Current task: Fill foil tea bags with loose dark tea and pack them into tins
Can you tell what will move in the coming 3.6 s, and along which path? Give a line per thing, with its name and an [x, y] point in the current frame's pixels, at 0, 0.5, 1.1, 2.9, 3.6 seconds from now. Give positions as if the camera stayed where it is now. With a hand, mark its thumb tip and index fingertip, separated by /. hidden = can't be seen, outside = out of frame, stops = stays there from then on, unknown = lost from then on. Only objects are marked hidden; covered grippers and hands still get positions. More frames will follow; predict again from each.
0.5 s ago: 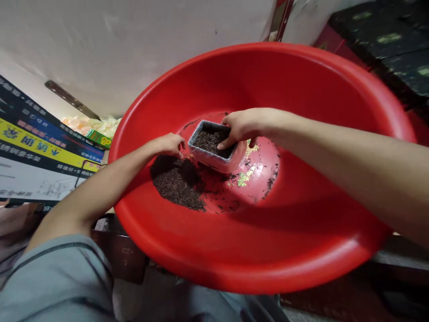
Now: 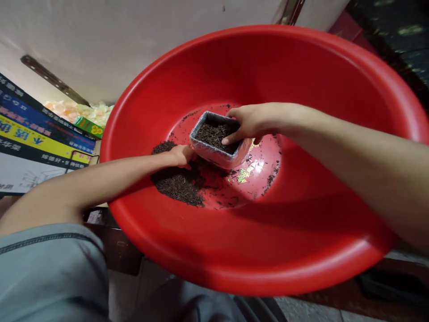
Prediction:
loose dark tea leaves: [178, 182] [178, 182] [238, 125] [178, 183] [228, 131]
right hand: [217, 146]/[222, 133] [224, 115]/[233, 104] [232, 115]/[240, 100] [220, 116]/[226, 87] [235, 94]/[247, 63]

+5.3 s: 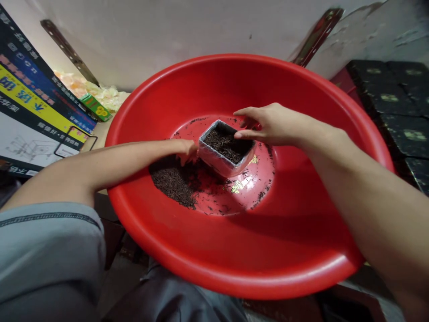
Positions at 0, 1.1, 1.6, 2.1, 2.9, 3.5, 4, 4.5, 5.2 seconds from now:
loose dark tea leaves: [174, 181] [174, 181] [174, 181] [174, 181] [243, 140] [176, 180] [176, 180] [176, 180] [232, 124]
right hand: [232, 137]/[231, 115] [227, 147]/[222, 122] [223, 157]/[221, 141] [227, 139]/[229, 126] [240, 123]/[244, 119] [219, 144]/[223, 141] [226, 135]/[227, 136] [239, 114]/[239, 121] [241, 109]/[243, 117]

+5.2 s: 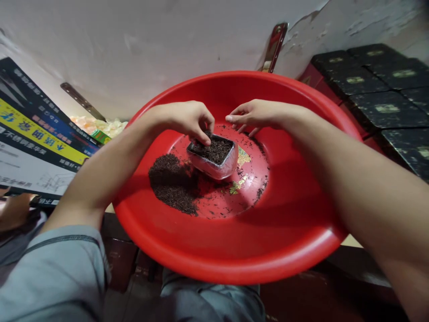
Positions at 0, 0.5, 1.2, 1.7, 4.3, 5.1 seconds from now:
loose dark tea leaves: [204, 132] [217, 136] [178, 181] stops
left hand: [207, 145]/[205, 142] [215, 139]/[223, 143] [182, 148]/[183, 148] unknown
right hand: [217, 119]/[224, 124] [219, 127]/[223, 126] [212, 153]/[214, 135] [208, 147]/[210, 121] unknown

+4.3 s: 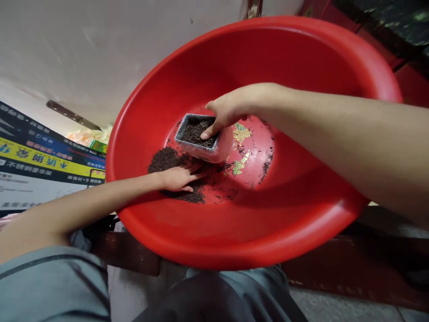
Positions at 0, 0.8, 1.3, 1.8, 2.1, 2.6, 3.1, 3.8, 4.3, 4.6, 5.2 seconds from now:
loose dark tea leaves: [171, 170] [171, 170] [199, 127] [169, 178] stops
left hand: [191, 191]/[204, 175] [186, 186]/[189, 189] [202, 134]/[206, 135] [186, 122]/[189, 125] [192, 128]/[196, 124] [180, 119]/[185, 116] [199, 147]/[204, 143] [207, 153]/[204, 127] [202, 148]/[206, 130] [199, 151]/[206, 131] [181, 126]/[189, 126]

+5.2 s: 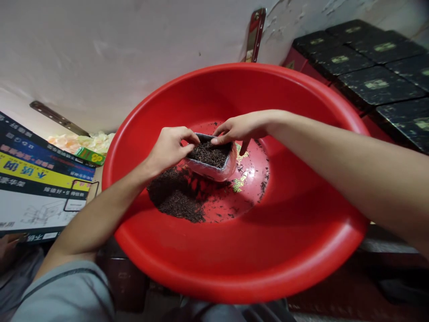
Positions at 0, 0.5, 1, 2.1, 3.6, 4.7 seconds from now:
left hand: [191, 144]/[198, 145] [197, 144]/[202, 142] [200, 212]/[205, 192] [192, 205]/[199, 212] [192, 205]/[203, 200] [191, 219]/[195, 224]
right hand: [204, 146]/[208, 147] [219, 152]/[209, 140] [219, 128]/[216, 125] [215, 120]/[215, 120] [213, 146]/[216, 128] [216, 128]/[222, 122]

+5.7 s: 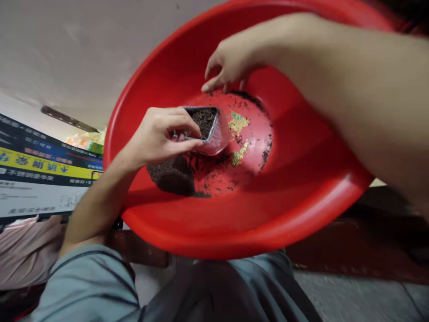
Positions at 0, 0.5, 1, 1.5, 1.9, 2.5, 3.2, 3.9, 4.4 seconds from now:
loose dark tea leaves: [181, 134] [168, 165] [168, 165] [181, 150] [186, 115] [171, 175] stops
left hand: [202, 148]/[201, 149] [186, 197]/[195, 194] [184, 195]/[190, 200] [186, 157]/[189, 161] [194, 119]/[199, 117] [190, 113]/[195, 116] [142, 100]/[152, 94] [157, 108]/[170, 104] [160, 112]/[166, 111]

